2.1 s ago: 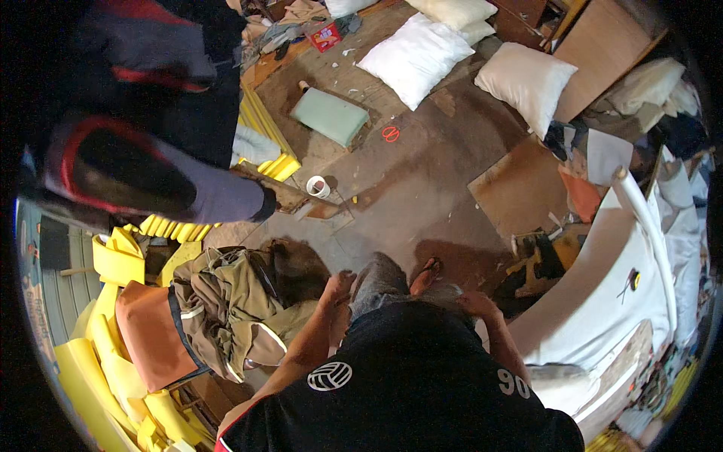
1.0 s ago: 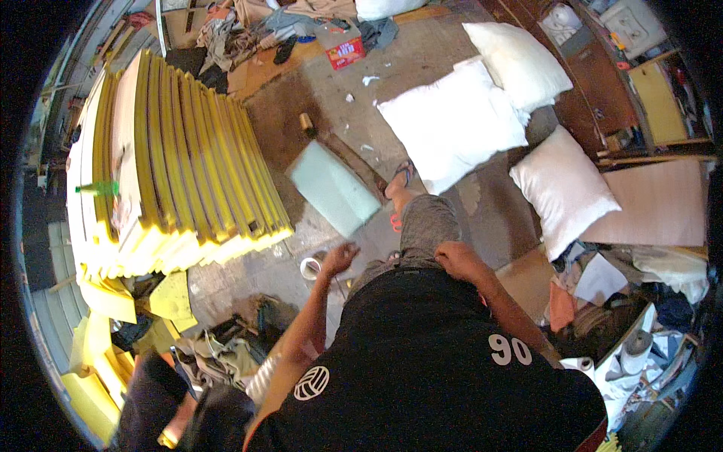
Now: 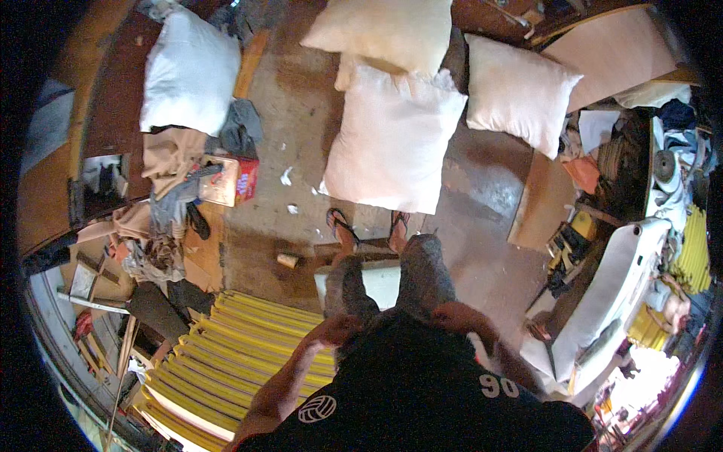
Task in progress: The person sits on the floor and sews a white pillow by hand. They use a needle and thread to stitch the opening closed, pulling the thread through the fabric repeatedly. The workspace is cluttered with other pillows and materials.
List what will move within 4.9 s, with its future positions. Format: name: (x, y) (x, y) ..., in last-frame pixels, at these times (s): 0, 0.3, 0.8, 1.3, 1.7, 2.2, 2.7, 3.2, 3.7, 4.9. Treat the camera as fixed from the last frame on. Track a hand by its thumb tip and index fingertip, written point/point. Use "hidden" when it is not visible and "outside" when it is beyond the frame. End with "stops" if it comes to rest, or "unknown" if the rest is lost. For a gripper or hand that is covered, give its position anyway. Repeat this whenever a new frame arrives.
large white stuffed pillow with open seam: (393, 138) (393, 138) (384, 150) (397, 153) (394, 172) (405, 190) (392, 213) (400, 227) (401, 227) (372, 225)
left hand: (359, 332)/(360, 333) (344, 304)/(348, 299) (348, 88)/(335, 84) (371, 123)/(372, 116) (326, 210)/(323, 196) (293, 212)/(293, 194) (348, 239)/(346, 230) (337, 236)/(335, 232) (396, 260)/(403, 238) (258, 240)/(255, 238)
right hand: (438, 326)/(437, 324) (401, 316)/(401, 317) (400, 203)/(400, 196) (436, 197)/(440, 191) (479, 190)/(475, 181) (480, 243)/(480, 229) (450, 248)/(455, 239) (480, 260)/(480, 257) (487, 258)/(488, 254) (408, 308)/(396, 301)

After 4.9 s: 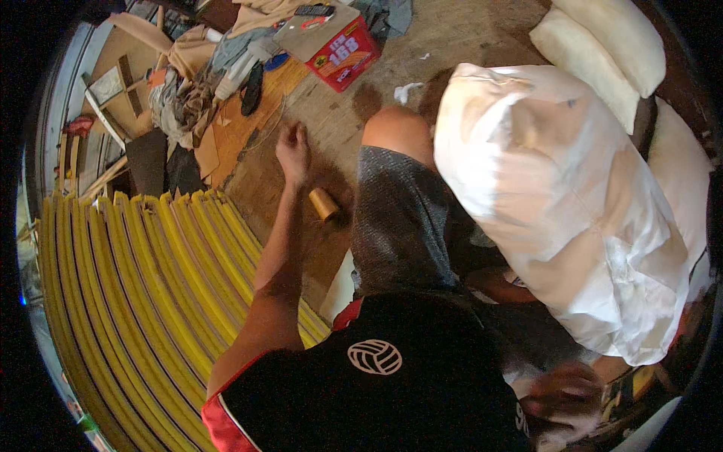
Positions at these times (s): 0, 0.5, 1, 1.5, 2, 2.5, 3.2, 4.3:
large white stuffed pillow with open seam: (559, 198) (559, 198) (559, 198) (581, 222) (566, 203) (569, 189) (574, 207) (575, 203)
left hand: (300, 128)/(300, 125) (395, 224)/(395, 219) (395, 223)/(392, 223) (510, 157)/(505, 103) (499, 172)/(501, 97) (500, 169)/(499, 104) (487, 155)/(485, 104) (471, 285)/(484, 278)
right hand: (536, 435)/(528, 409) (488, 285)/(488, 274) (492, 278)/(495, 273) (502, 228)/(508, 225) (474, 226)/(479, 223) (477, 240)/(480, 238) (475, 238)/(477, 237) (498, 309)/(503, 300)

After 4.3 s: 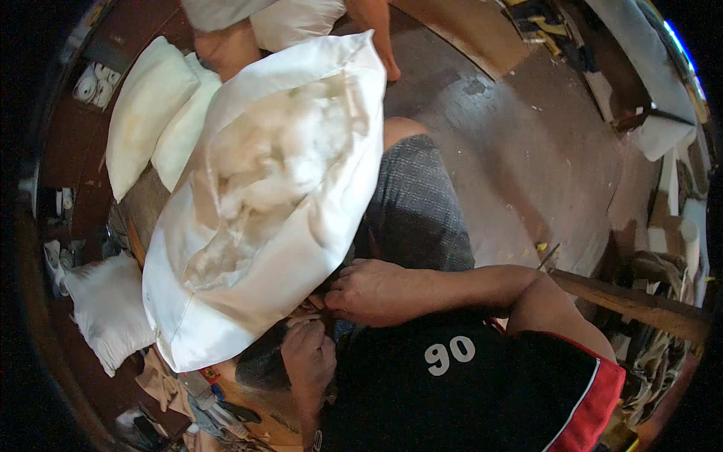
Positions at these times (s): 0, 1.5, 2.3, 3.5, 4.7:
orange-handled scissors: hidden (495, 139) (347, 324) (335, 303) (509, 129)
sewing needle: hidden (297, 314) (290, 328) (309, 318) (306, 333)
left hand: (325, 337)/(320, 324) (316, 339)/(287, 296) (296, 341)/(259, 305) (316, 336)/(293, 305) (311, 339)/(300, 325)
right hand: (345, 315)/(342, 303) (479, 155)/(481, 130) (357, 351)/(365, 312) (358, 315)/(347, 288) (524, 115)/(504, 95)

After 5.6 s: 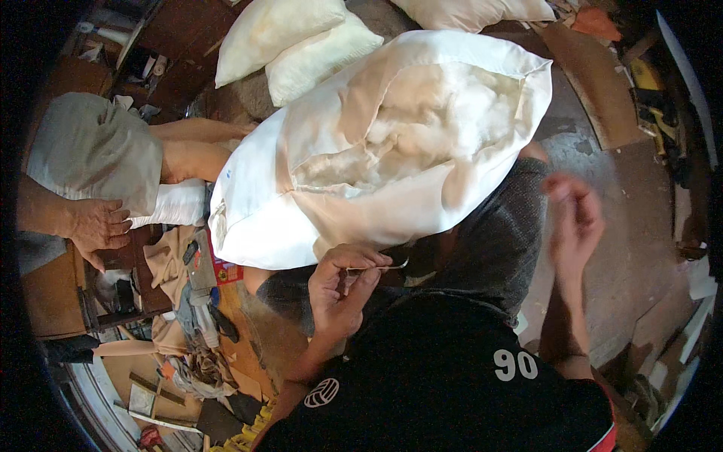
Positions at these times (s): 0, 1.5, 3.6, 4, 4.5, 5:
spool of golden thread: hidden hidden (210, 309) (380, 265) (525, 236) (546, 239)
sewing needle: (378, 268) (382, 258) hidden hidden (521, 169) (522, 162)
left hand: (377, 273)/(371, 266) (365, 257)/(367, 250) (223, 315)/(214, 308) (412, 309)/(377, 231) (464, 259)/(450, 185) (481, 285)/(488, 264)
right hand: (560, 196)/(555, 180) (400, 273)/(393, 275) (368, 295)/(342, 287) (400, 319)/(410, 231) (553, 243)/(522, 185) (588, 228)/(531, 185)

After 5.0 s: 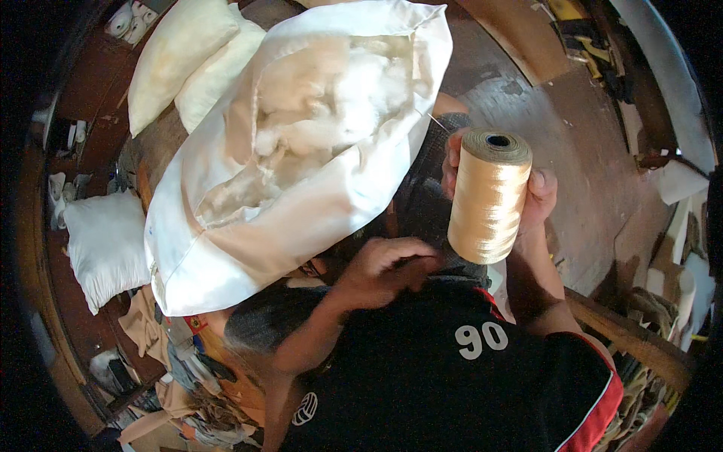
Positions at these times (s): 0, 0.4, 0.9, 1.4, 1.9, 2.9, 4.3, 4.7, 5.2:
spool of golden thread: (489, 197) (506, 178) (519, 148) (474, 157) (455, 160) (466, 161) stops
left hand: (432, 263)/(434, 239) (410, 231)/(414, 213) (483, 198)/(484, 192) (501, 132)/(497, 130) (477, 139)/(473, 137) (423, 224)/(424, 209) (361, 254)/(368, 260) (393, 233)/(398, 238) (362, 227)/(370, 219)
right hand: (534, 173)/(457, 143) (525, 188)/(500, 133) (516, 148)/(533, 132) (469, 170)/(485, 148) (454, 170)/(464, 152) (523, 202)/(514, 187) unknown

